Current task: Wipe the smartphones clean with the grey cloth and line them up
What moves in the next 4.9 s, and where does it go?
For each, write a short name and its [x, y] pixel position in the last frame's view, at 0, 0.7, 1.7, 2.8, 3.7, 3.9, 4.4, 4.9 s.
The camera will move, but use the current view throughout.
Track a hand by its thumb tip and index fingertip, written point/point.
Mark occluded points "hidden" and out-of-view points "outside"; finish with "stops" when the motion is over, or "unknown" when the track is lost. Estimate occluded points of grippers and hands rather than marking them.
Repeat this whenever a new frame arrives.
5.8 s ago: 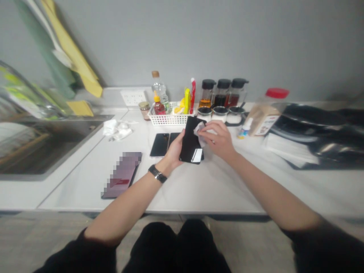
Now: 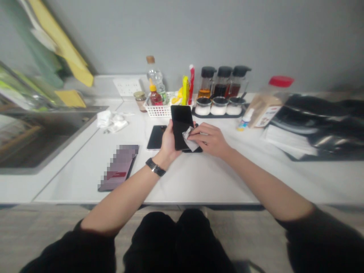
black smartphone with dark blue back: [183, 128] hidden [183, 127] [189, 130] [191, 133] [197, 139] [189, 131] [196, 140]
light grey cloth: [190, 139] [188, 138] [192, 136] [199, 129] [198, 129] [204, 123] [188, 141] [202, 124]
right hand: [194, 137]/[186, 141] [191, 137]/[184, 141] [198, 133]/[190, 139] [205, 127]/[196, 131] [205, 127]/[195, 132] [209, 121]/[199, 123] [192, 138]/[185, 144] [207, 122]/[198, 125]

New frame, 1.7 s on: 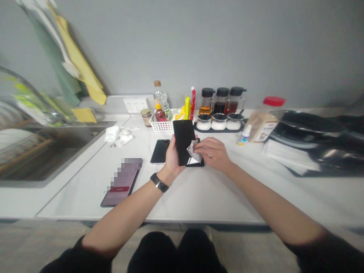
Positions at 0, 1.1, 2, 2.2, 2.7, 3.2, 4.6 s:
black smartphone with dark blue back: [185, 143] [191, 145] [193, 148] [199, 154] [191, 147] [198, 155] [188, 144]
light grey cloth: [194, 151] [200, 144] [199, 144] [205, 139] [190, 156] [204, 140] [190, 157]
left hand: [177, 134]/[192, 133] [183, 135]/[193, 138] [186, 138]/[197, 138] [192, 142]/[208, 146] [184, 138]/[192, 141] [194, 142]/[206, 145] [180, 136]/[194, 136]
right hand: [200, 149]/[192, 154] [206, 143]/[198, 147] [206, 142]/[197, 147] [210, 137]/[201, 139] [194, 154]/[188, 159] [208, 138]/[200, 141] [195, 154]/[190, 162]

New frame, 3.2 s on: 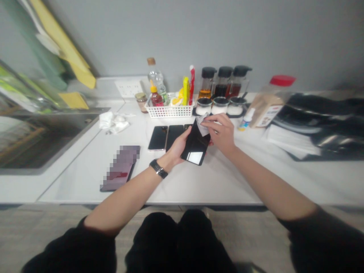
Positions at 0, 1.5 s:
black smartphone with dark blue back: [197, 140] [186, 129]
light grey cloth: [203, 124] [188, 143]
left hand: [193, 127]/[205, 130] [178, 121]/[193, 120]
right hand: [207, 123]/[199, 125] [194, 139]/[188, 148]

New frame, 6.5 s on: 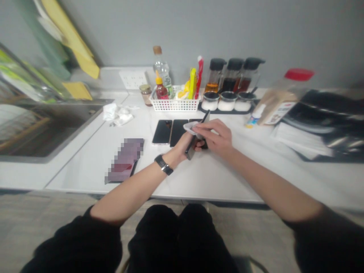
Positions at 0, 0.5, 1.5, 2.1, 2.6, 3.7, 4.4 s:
light grey cloth: [191, 128] [185, 136] [211, 118] [193, 130] [207, 115] [195, 129] [191, 133]
right hand: [202, 134]/[193, 130] [195, 145]/[186, 145] [209, 129]/[204, 124] [197, 141]/[193, 138] [213, 127]/[205, 121] [201, 138]/[191, 137] [195, 142]/[186, 142]

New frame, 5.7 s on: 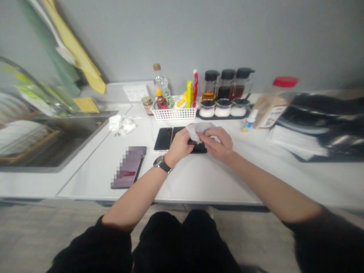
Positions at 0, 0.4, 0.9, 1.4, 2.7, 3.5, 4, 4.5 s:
black smartphone with dark blue back: [196, 137] [197, 137] [197, 137] [197, 137] [198, 137] [211, 148] [216, 139] [214, 135]
light grey cloth: [195, 131] [201, 127] [194, 135] [193, 136] [193, 138] [212, 126] [222, 120] [231, 120]
left hand: [197, 138]/[205, 130] [196, 137]/[204, 132] [198, 138]/[206, 126] [198, 137]/[206, 127] [200, 138]/[207, 126] [208, 143]/[223, 129] [216, 158]/[217, 125] [212, 149]/[218, 127]
right hand: [202, 139]/[196, 137] [206, 135]/[200, 132] [200, 142]/[192, 142] [198, 143]/[190, 143] [197, 144]/[190, 144] unknown

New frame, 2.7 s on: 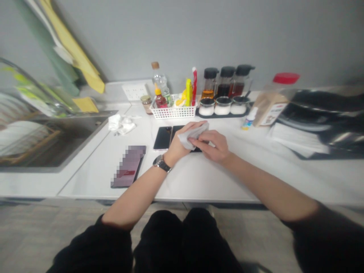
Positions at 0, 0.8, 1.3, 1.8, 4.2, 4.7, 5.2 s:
black smartphone with dark blue back: [197, 136] [210, 146] [215, 138] [213, 134] [202, 130] [195, 134] [197, 137]
light grey cloth: [192, 136] [211, 124] [222, 118] [231, 118] [206, 123] [190, 131] [192, 136]
left hand: [199, 137]/[206, 124] [207, 142]/[222, 127] [216, 157]/[216, 123] [211, 148]/[217, 125] [204, 135]/[206, 134] [198, 131]/[201, 135] [199, 137]/[203, 134]

